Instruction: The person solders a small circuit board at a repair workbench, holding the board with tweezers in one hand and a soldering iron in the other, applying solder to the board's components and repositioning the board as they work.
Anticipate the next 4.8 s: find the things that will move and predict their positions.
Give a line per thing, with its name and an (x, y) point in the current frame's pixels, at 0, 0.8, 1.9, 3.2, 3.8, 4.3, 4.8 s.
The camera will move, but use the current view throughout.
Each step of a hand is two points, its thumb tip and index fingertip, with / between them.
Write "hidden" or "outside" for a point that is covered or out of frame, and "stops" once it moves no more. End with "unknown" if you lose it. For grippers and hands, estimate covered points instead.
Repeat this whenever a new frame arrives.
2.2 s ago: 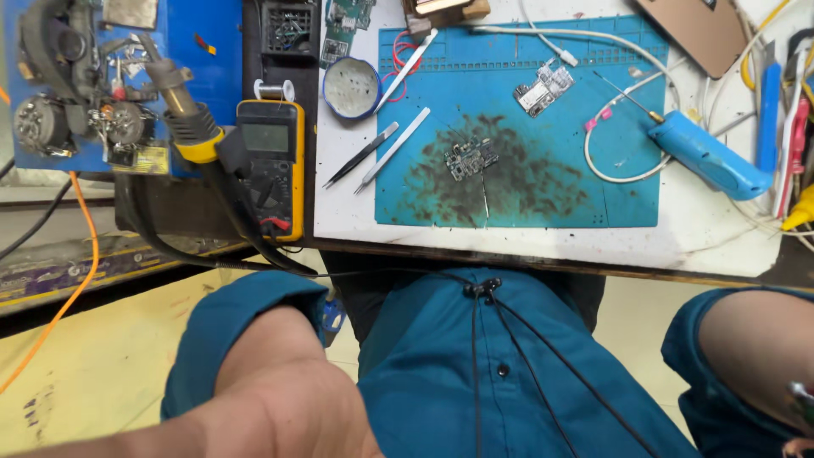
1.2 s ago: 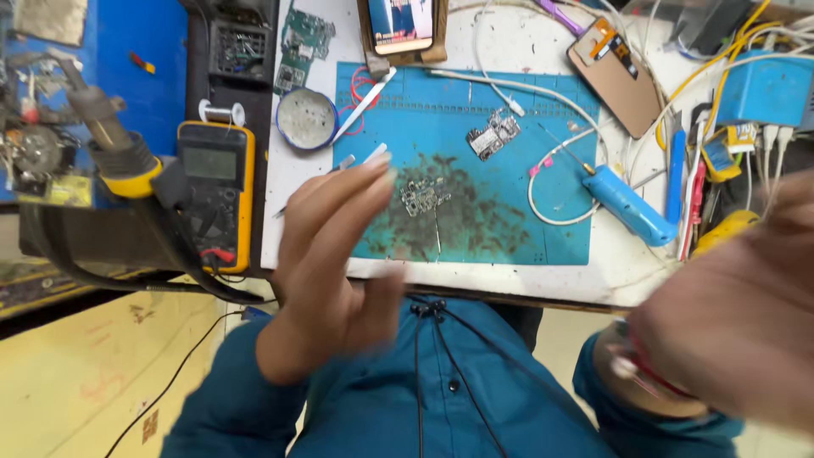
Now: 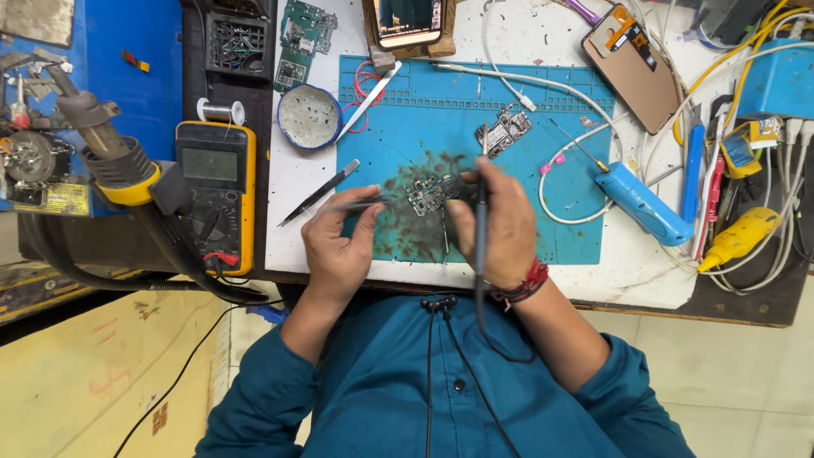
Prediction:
silver tweezers: (359, 204) (383, 186) stops
dark gray soldering iron: (481, 223) (493, 261) (493, 259) (499, 254) (492, 259) stops
left hand: (379, 206)/(373, 190) (418, 193)/(409, 184) stops
right hand: (453, 202)/(476, 163) (457, 230)/(465, 228) (458, 230)/(465, 228) (455, 227)/(471, 216) (453, 229)/(462, 227) stops

